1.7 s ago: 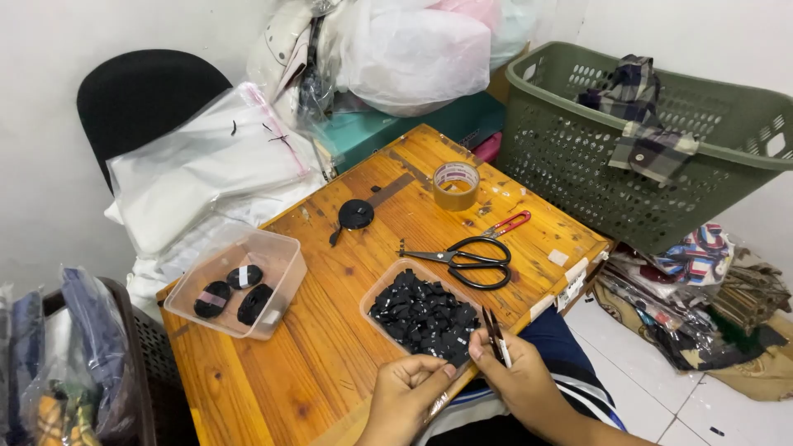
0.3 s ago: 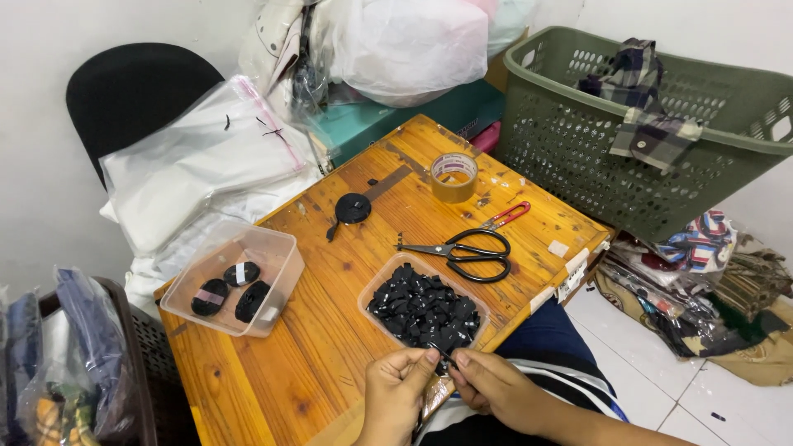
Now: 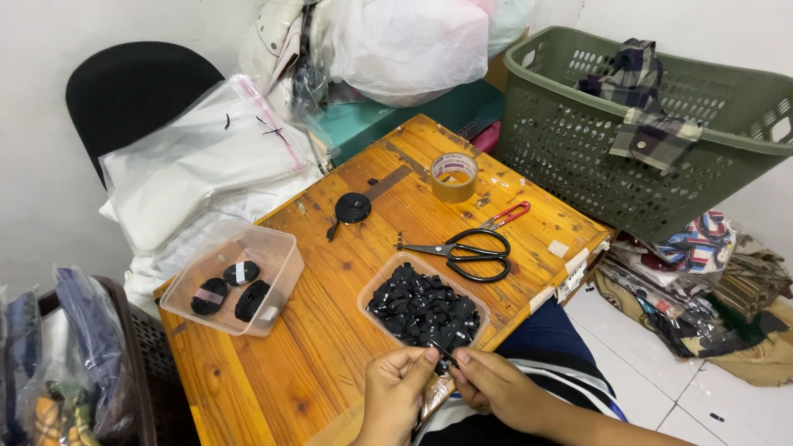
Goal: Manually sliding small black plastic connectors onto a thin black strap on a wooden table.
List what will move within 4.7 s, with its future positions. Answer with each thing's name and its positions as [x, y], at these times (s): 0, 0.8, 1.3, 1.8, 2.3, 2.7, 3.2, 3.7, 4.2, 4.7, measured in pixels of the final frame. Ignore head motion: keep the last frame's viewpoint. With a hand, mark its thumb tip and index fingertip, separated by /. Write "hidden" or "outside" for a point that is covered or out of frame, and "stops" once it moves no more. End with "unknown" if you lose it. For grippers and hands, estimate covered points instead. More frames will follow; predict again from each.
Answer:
small thread snips: [449, 357] [457, 351] [489, 338] [488, 350] [455, 352] [455, 351] [454, 351] [482, 351] [493, 328] [455, 354]
thin black strap: [441, 361] [441, 353] [454, 365] [444, 343] [444, 347] [445, 348] [444, 348] [450, 366] [458, 357] [441, 346]
left hand: [435, 350]/[443, 359] [436, 347]/[443, 349] [449, 359]/[458, 367] [435, 348]/[440, 346] [436, 348]/[445, 346] [439, 348]/[446, 348] [438, 348]/[446, 347] [453, 358]/[463, 366] [447, 359]/[449, 365] [434, 347]/[440, 347]
right hand: [455, 355]/[471, 387] [462, 347]/[459, 372] [461, 348]/[466, 351] [486, 328]/[464, 362] [464, 345]/[469, 384] [462, 344]/[474, 382] [462, 346]/[478, 381] [453, 358]/[456, 357] [474, 335]/[473, 349] [459, 348]/[470, 382]

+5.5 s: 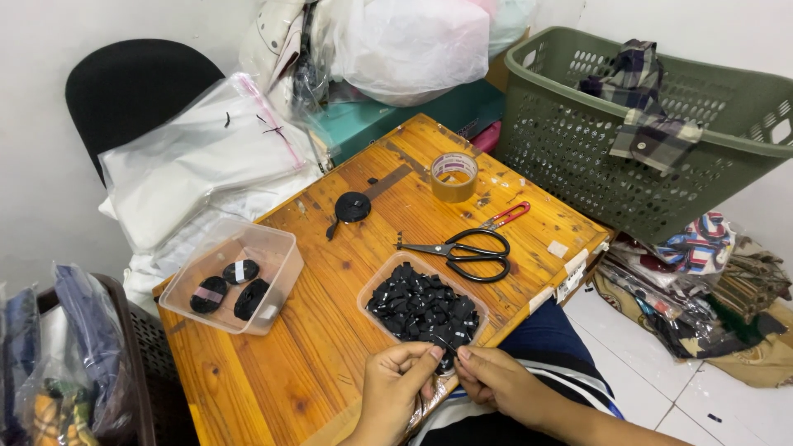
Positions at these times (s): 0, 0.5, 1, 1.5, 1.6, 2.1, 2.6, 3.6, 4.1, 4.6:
small thread snips: [454, 354] [453, 355] [454, 354] [454, 354] [454, 354] [454, 354] [486, 347] [456, 352] stops
thin black strap: [445, 349] [445, 350] [445, 349] [445, 350] [445, 350] [446, 350] [457, 370] [437, 344] [442, 348] [444, 349]
left hand: [439, 350]/[446, 353] [439, 350]/[447, 355] [440, 350]/[447, 355] [440, 350]/[447, 355] [440, 351]/[447, 356] [441, 350]/[448, 355] [458, 365]/[469, 372] [431, 345]/[436, 345] [437, 349]/[443, 356] [437, 349]/[444, 355]
right hand: [460, 351]/[480, 382] [459, 351]/[478, 380] [458, 351]/[478, 381] [459, 350]/[478, 382] [459, 348]/[477, 382] [460, 350]/[479, 379] [456, 355]/[462, 361] [462, 345]/[463, 381] [461, 349]/[470, 383] [460, 350]/[473, 382]

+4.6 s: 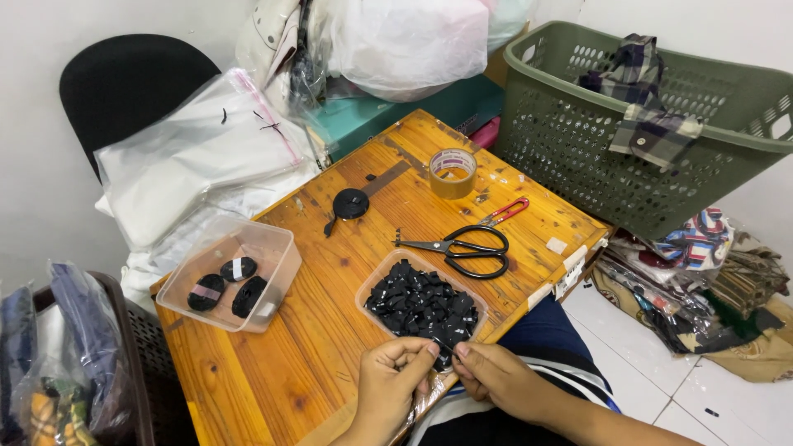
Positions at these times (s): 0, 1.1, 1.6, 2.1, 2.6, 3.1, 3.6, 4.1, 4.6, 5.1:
small thread snips: [452, 351] [484, 330] [491, 327] [497, 322] [490, 332] [489, 334] [465, 350] [457, 346] stops
thin black strap: [442, 346] [453, 353] [454, 358] [458, 354] [453, 361] [438, 343] stops
left hand: [435, 346]/[443, 351] [444, 355]/[447, 359] [446, 359]/[449, 363] [446, 355]/[448, 362] [453, 361]/[454, 365] [433, 345]/[438, 348] [435, 346]/[443, 344] stops
right hand: [459, 347]/[472, 379] [485, 327]/[462, 346] [465, 342]/[456, 341] [468, 329]/[472, 340] [458, 348]/[458, 344] [491, 319]/[467, 351] [463, 338]/[470, 375] stops

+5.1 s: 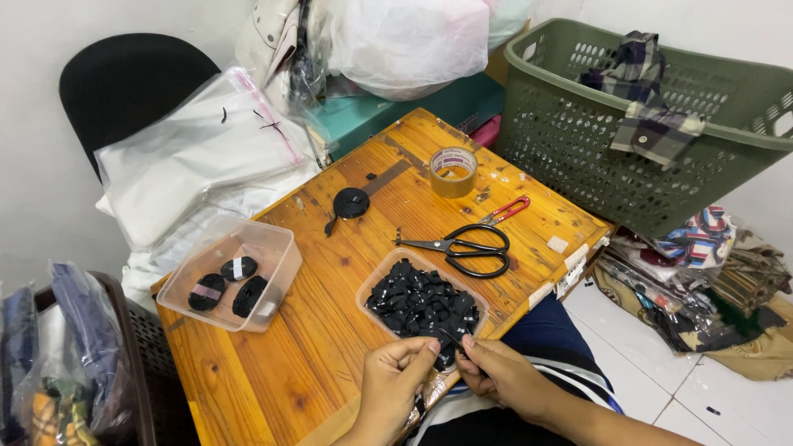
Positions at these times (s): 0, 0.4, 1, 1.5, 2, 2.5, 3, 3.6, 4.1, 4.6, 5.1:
small thread snips: [458, 344] [458, 345] [454, 346] [460, 341] [494, 325] [459, 346] stops
thin black strap: [444, 341] [444, 340] [445, 345] [444, 341] [458, 354] [429, 334] [442, 341] stops
left hand: [436, 345]/[445, 345] [436, 345]/[445, 346] [440, 346]/[446, 348] [437, 344]/[443, 347] [450, 357]/[450, 363] [423, 339]/[427, 334] [435, 344]/[442, 349] stops
right hand: [462, 337]/[476, 374] [461, 338]/[479, 375] [460, 341]/[481, 374] [462, 333]/[470, 372] [469, 333]/[472, 341] [462, 339]/[469, 375] [464, 337]/[473, 375] [462, 339]/[480, 373] stops

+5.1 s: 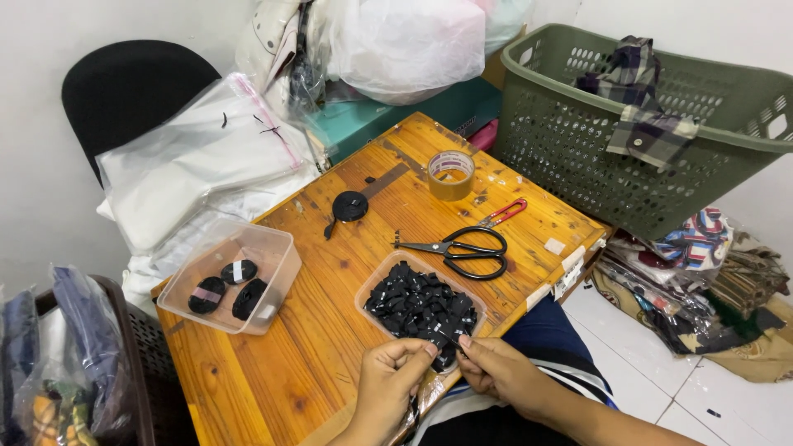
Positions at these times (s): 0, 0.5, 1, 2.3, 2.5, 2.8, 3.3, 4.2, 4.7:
small thread snips: [455, 344] [453, 345] [477, 345] [452, 348] [451, 347] [451, 347] [480, 342] [455, 351] [454, 353]
thin black strap: [441, 343] [441, 344] [448, 361] [440, 345] [439, 344] [440, 344] [449, 363] [428, 337] [442, 348]
left hand: [433, 346]/[442, 351] [434, 347]/[441, 351] [445, 356]/[449, 361] [435, 346]/[443, 349] [435, 346]/[443, 350] [436, 345]/[444, 349] [451, 359]/[460, 366] [424, 341]/[427, 337] [438, 348]/[441, 353]
right hand: [459, 339]/[483, 372] [459, 340]/[483, 371] [451, 359]/[452, 358] [458, 340]/[469, 377] [456, 342]/[470, 376] [457, 342]/[471, 376] [449, 361]/[451, 347] [463, 342]/[452, 378] [460, 340]/[461, 382]

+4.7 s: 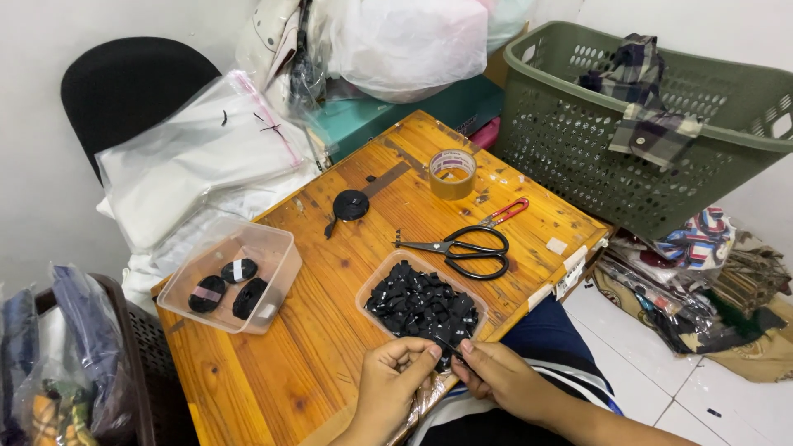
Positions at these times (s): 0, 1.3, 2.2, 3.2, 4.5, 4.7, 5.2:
small thread snips: [456, 353] [454, 353] [454, 352] [480, 343] [457, 351] stops
thin black strap: [444, 348] [443, 348] [442, 348] [453, 363] [444, 348] stops
left hand: [440, 348]/[443, 354] [437, 348]/[443, 355] [437, 347]/[442, 353] [451, 360]/[463, 366] [438, 350]/[446, 353] stops
right hand: [461, 341]/[463, 383] [459, 344]/[469, 381] [460, 345]/[472, 380] [454, 350]/[464, 359] [461, 342]/[470, 379] stops

